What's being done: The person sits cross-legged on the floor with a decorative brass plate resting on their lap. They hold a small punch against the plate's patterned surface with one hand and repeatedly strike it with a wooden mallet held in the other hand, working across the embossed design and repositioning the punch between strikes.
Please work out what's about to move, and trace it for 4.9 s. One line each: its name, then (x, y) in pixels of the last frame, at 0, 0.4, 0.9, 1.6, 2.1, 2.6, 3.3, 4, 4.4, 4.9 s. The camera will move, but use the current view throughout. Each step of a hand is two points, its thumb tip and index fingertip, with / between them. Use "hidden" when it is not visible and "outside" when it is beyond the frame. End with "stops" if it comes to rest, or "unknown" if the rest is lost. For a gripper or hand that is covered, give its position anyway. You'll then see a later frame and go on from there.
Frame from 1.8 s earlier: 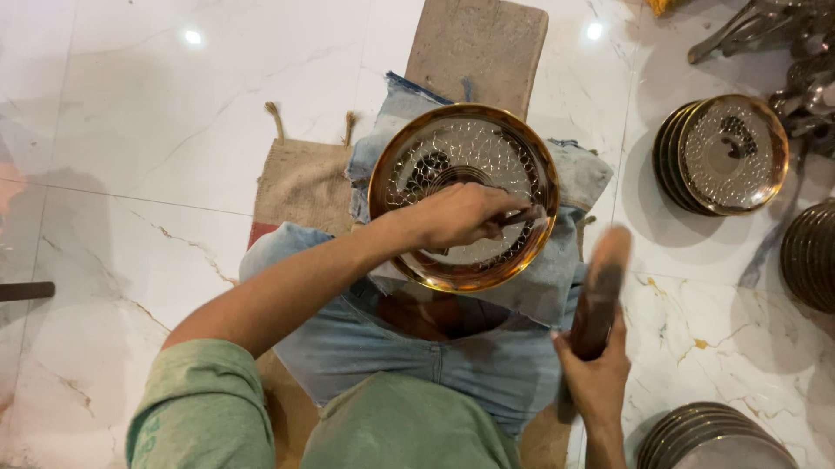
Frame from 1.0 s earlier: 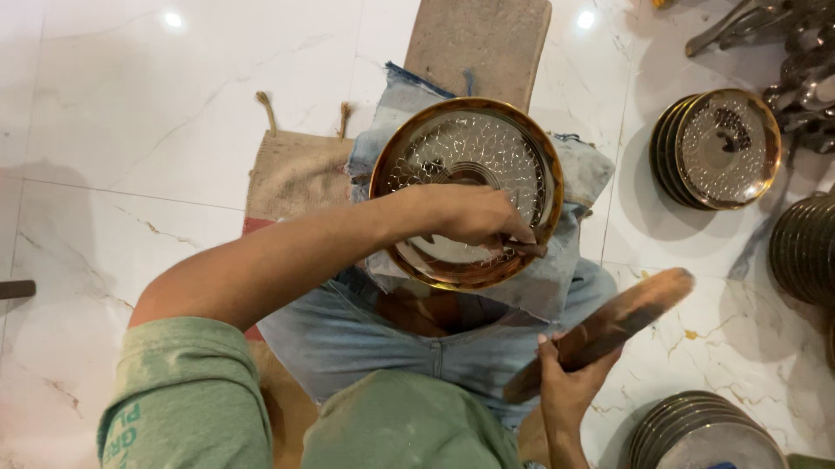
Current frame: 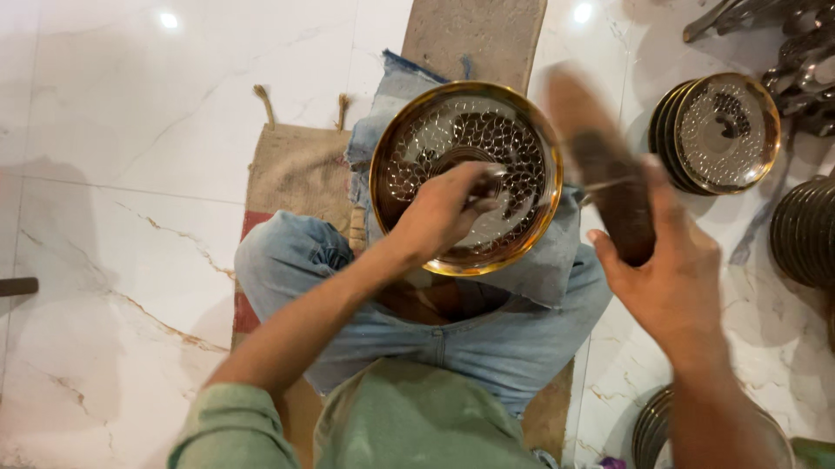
wooden mallet stick: (617, 195) (670, 232) (581, 330) (591, 187) (611, 211) (623, 256) (599, 282) (603, 237) (653, 224) (585, 306)
small metal punch: (480, 186) (500, 198) (514, 245) (462, 195) (477, 198) (498, 214) (493, 224) (445, 202) (483, 205) (500, 243)
left hand: (489, 202)/(493, 170) (491, 216)/(513, 186) (492, 248)/(525, 245) (467, 213)/(470, 184) (481, 215)/(484, 183) (488, 235)/(515, 208) (476, 234)/(510, 215) (456, 215)/(449, 193) (482, 227)/(496, 192) (484, 259)/(517, 241)
right hand: (588, 237)/(637, 160) (602, 260)/(699, 210) (529, 336)/(581, 311) (610, 232)/(585, 159) (577, 242)/(636, 166) (580, 281)/(627, 233) (552, 295)/(606, 253) (593, 252)/(550, 176) (590, 245)/(674, 192) (543, 320)/(595, 294)

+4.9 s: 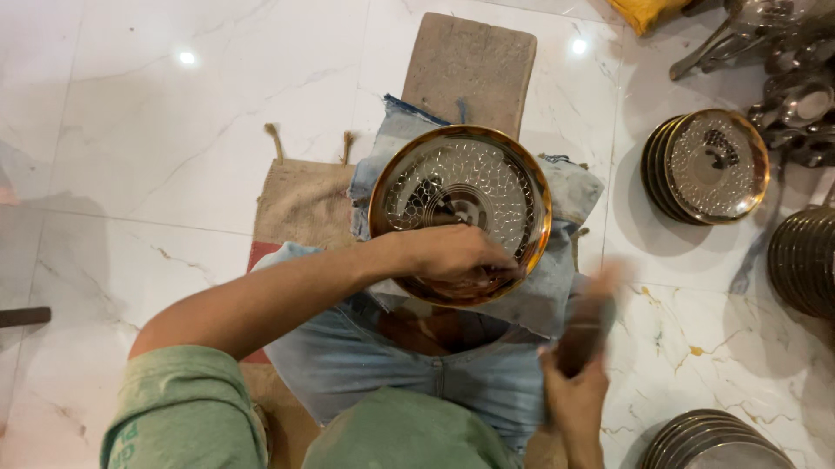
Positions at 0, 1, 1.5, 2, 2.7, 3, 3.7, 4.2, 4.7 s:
wooden mallet stick: (584, 336) (577, 253) (595, 266) (586, 335) (555, 339) (569, 268) (550, 219) (551, 249) (670, 288)
small metal punch: (498, 274) (455, 239) (488, 248) (500, 279) (489, 274) (449, 242) (393, 233) (414, 212) (438, 230)
left hand: (482, 289)/(514, 271) (458, 257)/(460, 231) (478, 267)/(496, 235) (480, 292)/(511, 278) (472, 288)/(497, 270) (456, 259)/(456, 239) (416, 224)/(402, 221) (434, 209)/(421, 194) (458, 250)/(446, 214)
right hand: (543, 350)/(595, 323) (569, 268)/(573, 205) (570, 288)/(629, 229) (542, 344)/(592, 315) (537, 353)/(576, 322) (572, 288)/(562, 219) (529, 240)/(574, 181) (519, 261)/(578, 218) (574, 270)/(595, 264)

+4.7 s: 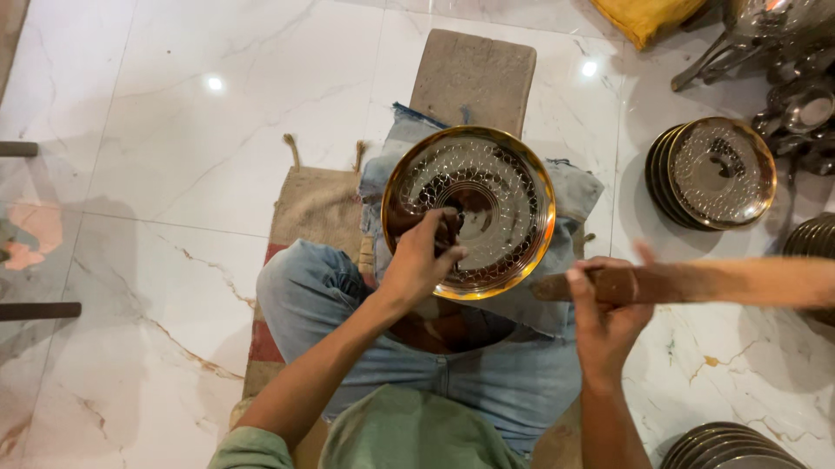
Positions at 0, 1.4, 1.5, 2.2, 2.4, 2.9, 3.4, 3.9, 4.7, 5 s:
wooden mallet stick: (672, 284) (586, 306) (623, 281) (568, 219) (579, 235) (575, 318) (582, 320) (565, 224) (576, 279) (566, 270)
small metal punch: (444, 231) (467, 235) (470, 236) (425, 247) (444, 245) (491, 268) (475, 244) (452, 238) (468, 244) (466, 248)
left hand: (463, 250)/(451, 215) (475, 253)/(478, 210) (474, 256)/(480, 215) (444, 252)/(431, 239) (453, 250)/(447, 228) (480, 285)/(500, 265) (468, 264)/(484, 227) (458, 255)/(459, 232) (467, 264)/(469, 245) (463, 267)/(467, 249)
right hand: (576, 268)/(597, 262) (562, 331)/(606, 291) (576, 292)/(638, 258) (553, 219)/(484, 184) (575, 242)/(515, 193) (554, 341)/(593, 296) (551, 340)/(603, 301) (553, 256)/(569, 183) (567, 300)/(573, 243) (556, 294)/(571, 234)

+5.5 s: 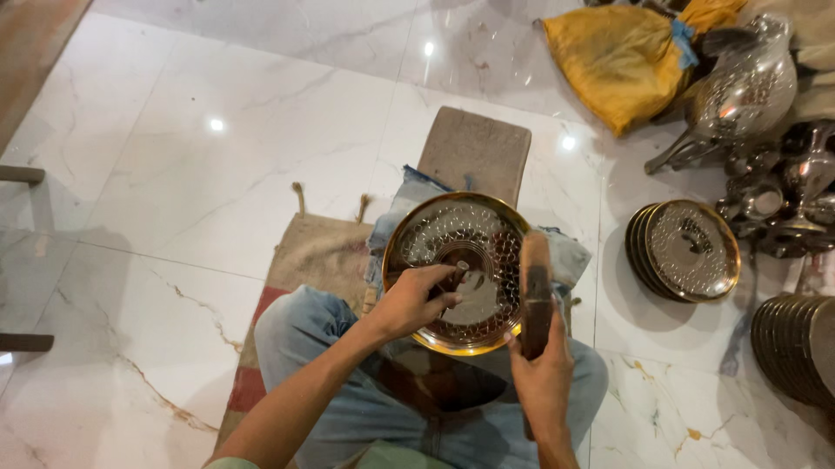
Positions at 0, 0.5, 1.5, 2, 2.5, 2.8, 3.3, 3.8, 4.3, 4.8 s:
wooden mallet stick: (536, 319) (597, 385) (567, 312) (570, 287) (570, 278) (565, 280) (567, 419) (563, 394) (549, 295) (548, 241)
small metal punch: (451, 278) (429, 261) (463, 300) (414, 305) (431, 299) (453, 302) (491, 347) (463, 297) (451, 301) (433, 300)
left hand: (459, 299)/(460, 273) (448, 277)/(440, 252) (465, 319)/(470, 293) (433, 313)/(419, 300) (446, 312)/(435, 290) (459, 320)/(460, 295) (473, 357)/(501, 342) (465, 319)/(468, 283) (450, 320)/(458, 293) (445, 316)/(433, 294)
right hand: (503, 334)/(553, 295) (551, 380)/(578, 372) (549, 340)/(575, 280) (534, 290)/(474, 244) (552, 302)/(500, 247) (557, 316)/(566, 248) (533, 425)/(587, 404) (530, 413)/(580, 379) (556, 340)/(540, 274) (528, 279)/(549, 207)

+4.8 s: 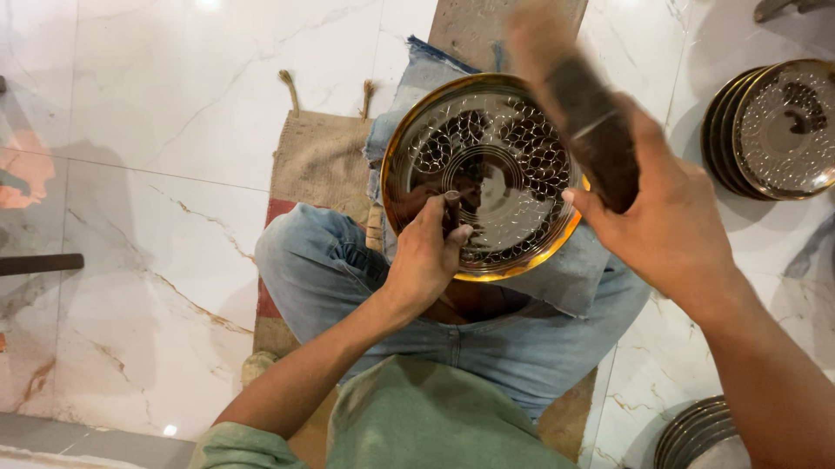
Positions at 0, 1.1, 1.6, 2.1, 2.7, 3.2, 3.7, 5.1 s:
wooden mallet stick: (607, 154) (546, 386) (546, 386) (632, 231) (613, 218) (576, 187) (611, 226) (610, 220)
small metal punch: (451, 212) (325, 213) (368, 229) (407, 202) (412, 207) (405, 210) (466, 208) (404, 234)
left hand: (466, 230)/(451, 205) (338, 210)/(324, 193) (394, 226)/(376, 212) (423, 210)/(408, 198) (421, 220)/(417, 201) (427, 215)/(410, 208) (464, 226)/(477, 196) (430, 231)/(409, 228)
right hand: (569, 192)/(611, 91) (554, 268)/(578, 243) (568, 306)/(621, 280) (572, 263)/(623, 211) (566, 203)/(496, 143) (556, 195)/(490, 125) (591, 255)/(616, 177) (539, 217)/(445, 173)

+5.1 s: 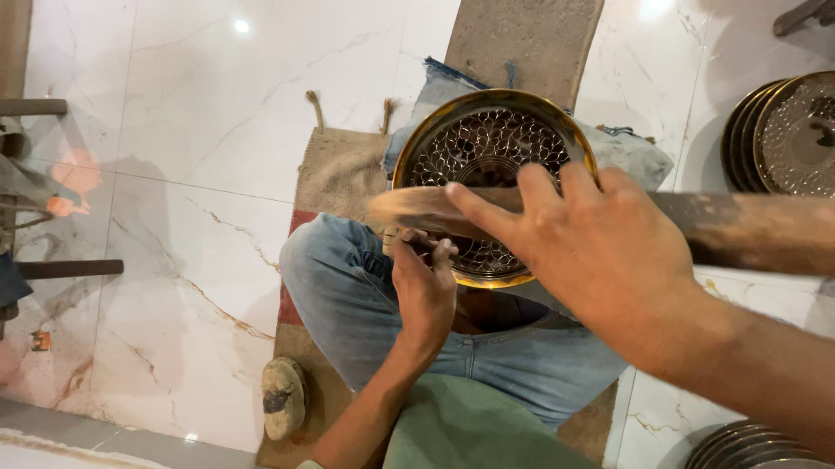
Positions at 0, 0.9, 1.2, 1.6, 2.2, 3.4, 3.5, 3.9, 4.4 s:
wooden mallet stick: (613, 224) (569, 200) (623, 212) (628, 254) (604, 322) (656, 227) (624, 205) (639, 292) (616, 353)
small metal punch: (420, 244) (436, 239) (441, 236) (493, 227) (489, 203) (474, 221) (482, 219) (530, 237) (546, 247)
left hand: (445, 241)/(424, 237) (457, 239)/(445, 235) (457, 237)/(450, 228) (489, 243)/(504, 216) (498, 215)/(511, 193) (489, 234)/(478, 206) (495, 232)/(490, 209) (508, 252)/(547, 232) (522, 267)/(566, 241)
right hand: (550, 225)/(458, 183) (551, 207)/(479, 162) (591, 210)/(514, 162) (636, 287)/(619, 210) (561, 332)/(631, 301) (621, 214)/(564, 161) (601, 233)/(597, 134) (630, 305)/(642, 249) (570, 358)/(643, 336)

